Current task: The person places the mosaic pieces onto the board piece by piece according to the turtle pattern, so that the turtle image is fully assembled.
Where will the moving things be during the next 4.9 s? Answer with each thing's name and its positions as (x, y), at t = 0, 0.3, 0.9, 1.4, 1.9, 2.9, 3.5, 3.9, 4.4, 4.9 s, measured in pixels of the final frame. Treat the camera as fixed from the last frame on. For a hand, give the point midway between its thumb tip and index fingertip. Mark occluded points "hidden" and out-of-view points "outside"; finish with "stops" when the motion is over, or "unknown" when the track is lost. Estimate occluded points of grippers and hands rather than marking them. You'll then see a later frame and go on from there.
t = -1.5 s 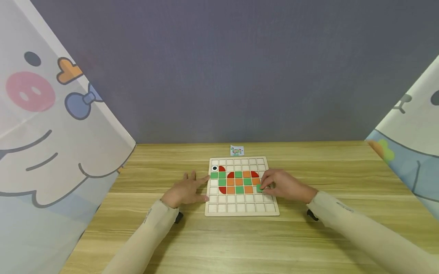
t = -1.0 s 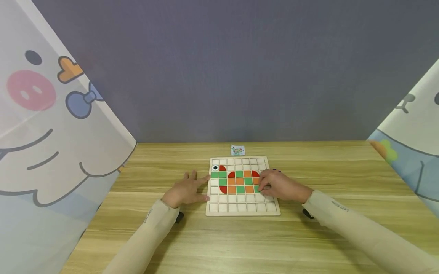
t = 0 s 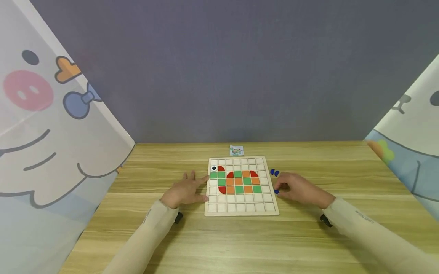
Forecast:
blue semicircle tile: (276, 191) (276, 190) (277, 189) (276, 188) (280, 185) (263, 189) (226, 199) (228, 199) stops
right hand: (279, 197) (279, 194) (283, 189) (278, 190) (282, 188) (264, 194) (227, 204) (230, 204) (230, 205) (240, 193)

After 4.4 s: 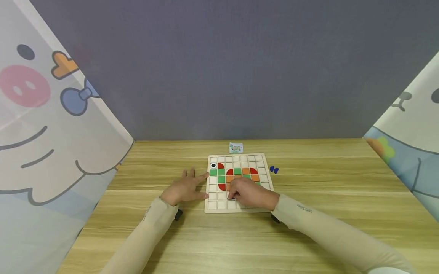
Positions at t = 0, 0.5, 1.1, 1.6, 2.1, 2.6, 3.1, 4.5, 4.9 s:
blue semicircle tile: (276, 170) (276, 170) (276, 171) (280, 172) (279, 175) (269, 179) (258, 196) stops
right hand: (230, 202) (240, 190) (283, 175) (284, 177) (282, 179) (272, 184) (259, 202) (274, 173) (278, 175)

